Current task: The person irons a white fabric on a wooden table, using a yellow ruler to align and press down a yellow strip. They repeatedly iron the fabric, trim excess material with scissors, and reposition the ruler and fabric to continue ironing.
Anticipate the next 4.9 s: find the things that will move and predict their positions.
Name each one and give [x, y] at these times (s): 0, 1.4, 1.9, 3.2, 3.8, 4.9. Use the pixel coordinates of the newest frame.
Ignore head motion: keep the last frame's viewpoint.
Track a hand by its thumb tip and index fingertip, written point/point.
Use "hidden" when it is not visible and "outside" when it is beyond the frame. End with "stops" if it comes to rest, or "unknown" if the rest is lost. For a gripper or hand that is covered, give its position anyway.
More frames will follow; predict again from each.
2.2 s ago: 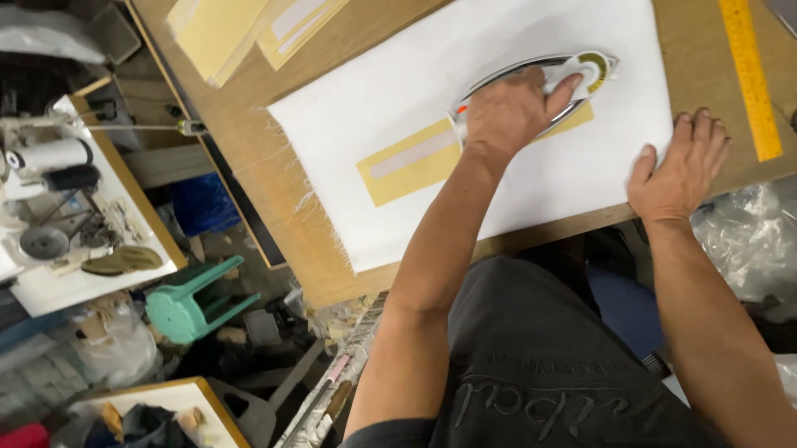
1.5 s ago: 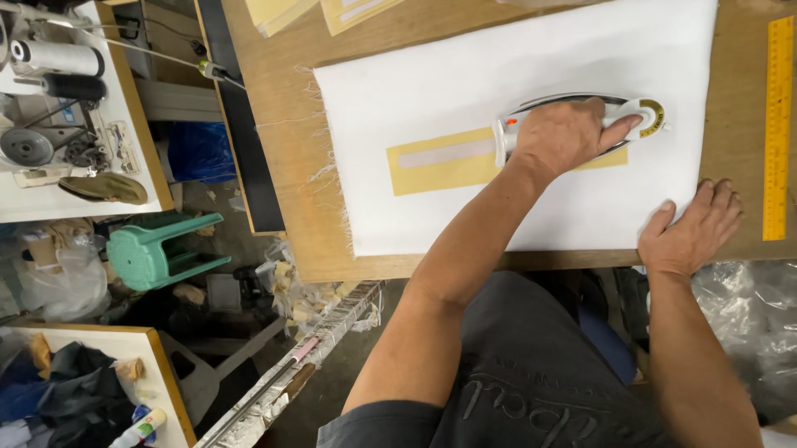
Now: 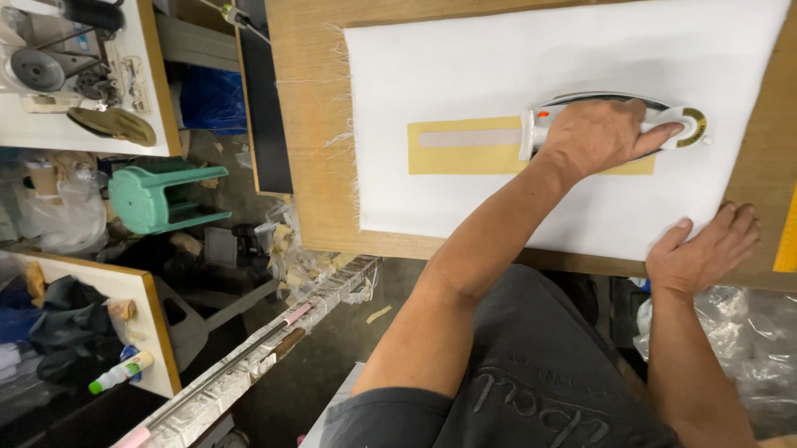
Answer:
white and chrome clothes iron: [613, 128] [625, 130] [633, 133] [618, 140] stops
left hand: [675, 136]/[621, 129] [671, 132]/[611, 130] [671, 135]/[614, 133] [663, 151]/[640, 125] [612, 138]/[680, 137] [678, 151]/[631, 128]
right hand: [691, 219]/[732, 206] [672, 219]/[706, 189] [674, 219]/[702, 191] stops

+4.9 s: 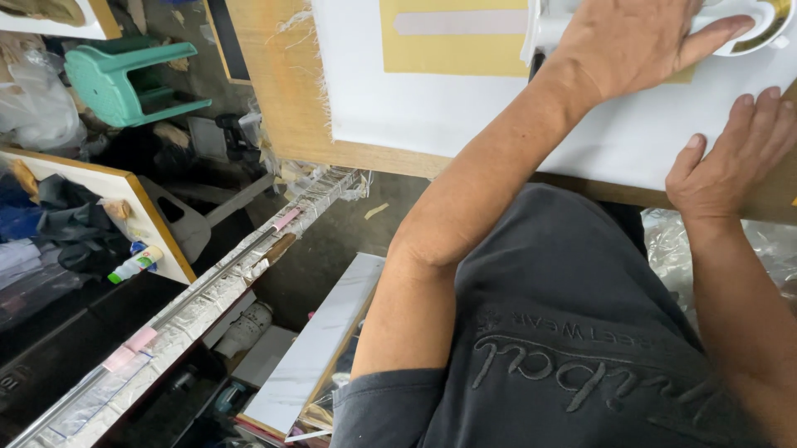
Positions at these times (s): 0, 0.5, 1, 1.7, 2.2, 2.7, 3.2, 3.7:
white and chrome clothes iron: [663, 22] [662, 22] [637, 17] [565, 26] [594, 22] [645, 17] [633, 29] [632, 26]
left hand: [734, 46]/[679, 5] [746, 36]/[663, 23] [716, 27]/[643, 14] [602, 43]/[542, 35] [630, 39]/[567, 32] [693, 29]/[619, 23] [683, 30]/[610, 32] [686, 27]/[612, 26]

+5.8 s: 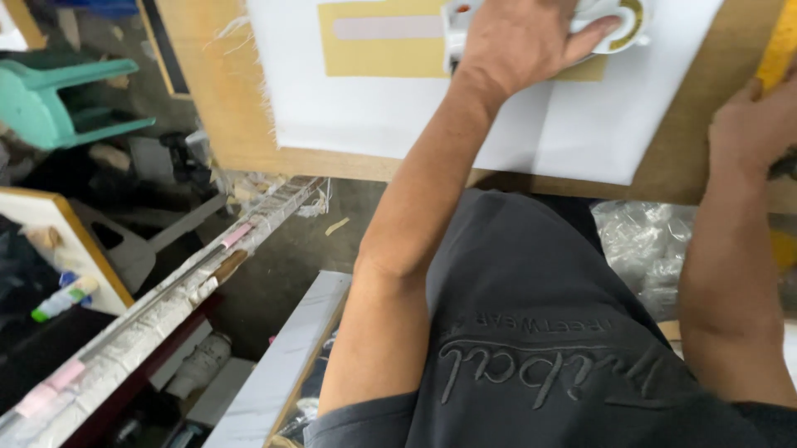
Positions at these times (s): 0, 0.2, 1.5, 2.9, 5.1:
white and chrome clothes iron: [548, 27] [546, 27] hidden [511, 30] [340, 43]
yellow ruler: [780, 44] [778, 52] [746, 67] [706, 86] [539, 40]
right hand: [760, 80]/[769, 81] [759, 83]/[785, 71] [721, 95]/[757, 71] [680, 71]/[704, 44] [586, 57]/[566, 30]

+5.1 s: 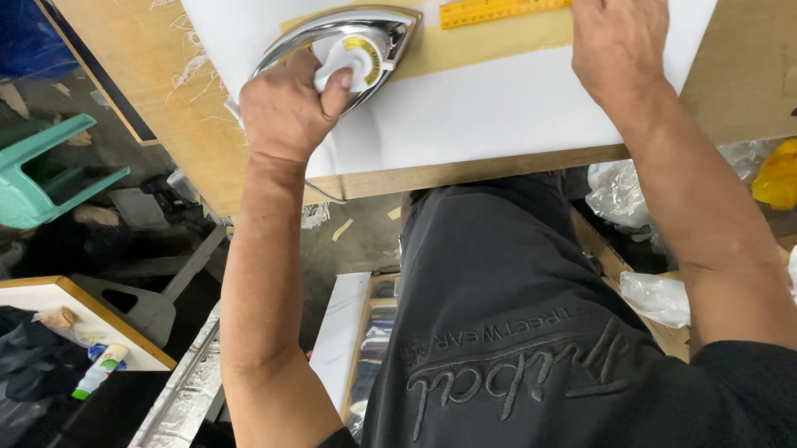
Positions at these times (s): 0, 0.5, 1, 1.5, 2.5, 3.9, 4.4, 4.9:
white and chrome clothes iron: [330, 65] [329, 65] [327, 63] [330, 64] [303, 62] [307, 52] [262, 75] [271, 67]
yellow ruler: [548, 4] [534, 3] outside outside [461, 14] hidden hidden hidden
left hand: [347, 73]/[310, 84] [340, 72]/[303, 89] [339, 72]/[301, 88] [340, 75]/[304, 88] [328, 61]/[292, 76] [344, 58]/[323, 54] [289, 70]/[272, 70] [304, 67]/[275, 64]
right hand: [611, 13]/outside [533, 52]/outside [538, 45]/outside [540, 31]/outside [541, 34]/[559, 10] unknown

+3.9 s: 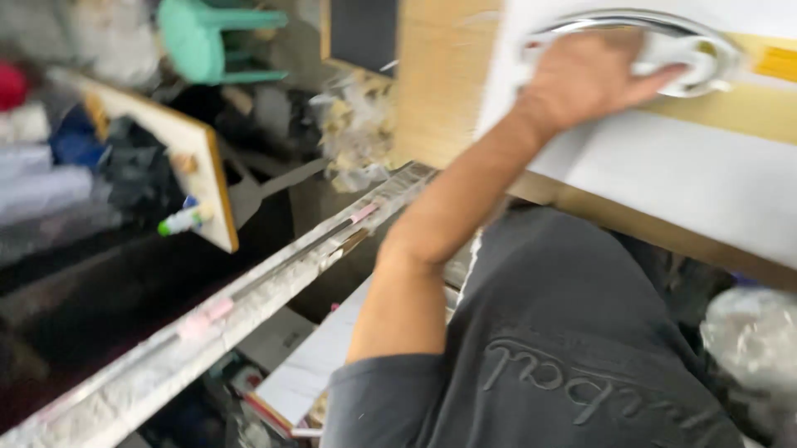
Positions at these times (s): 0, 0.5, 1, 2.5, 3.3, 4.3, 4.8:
white and chrome clothes iron: [629, 56] [567, 56] [576, 52] [560, 51] [561, 54] [498, 66] [440, 45]
yellow ruler: hidden hidden hidden [744, 82] [786, 90] [665, 69] [636, 60]
left hand: [680, 78]/[629, 65] [616, 63]/[573, 56] [616, 67]/[574, 52] [588, 60]/[537, 56] [565, 63]/[520, 58] [499, 74]/[471, 80] [428, 75]/[414, 59]

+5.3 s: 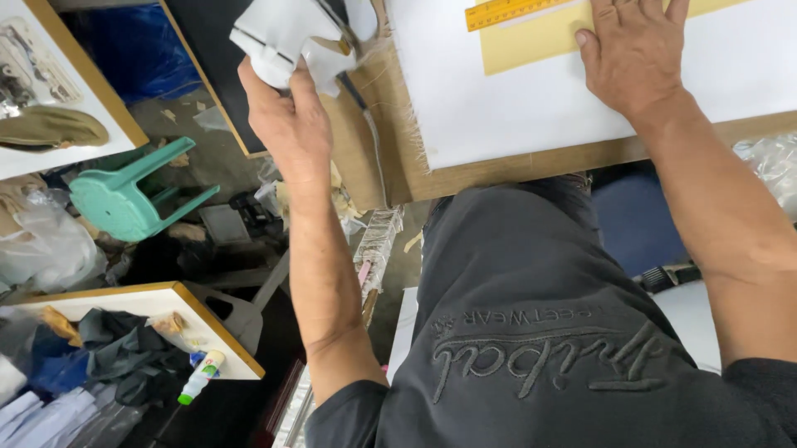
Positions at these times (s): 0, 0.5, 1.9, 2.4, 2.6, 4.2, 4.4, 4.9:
white and chrome clothes iron: [299, 37] [314, 80] [292, 58] stops
yellow ruler: [536, 5] outside outside outside outside outside stops
left hand: [294, 68]/[269, 50] [320, 118]/[312, 104] [459, 149]/[443, 136] [497, 134]/[493, 117] [491, 132]/[488, 116] unknown
right hand: [581, 32]/outside [571, 51]/outside outside outside outside outside outside outside

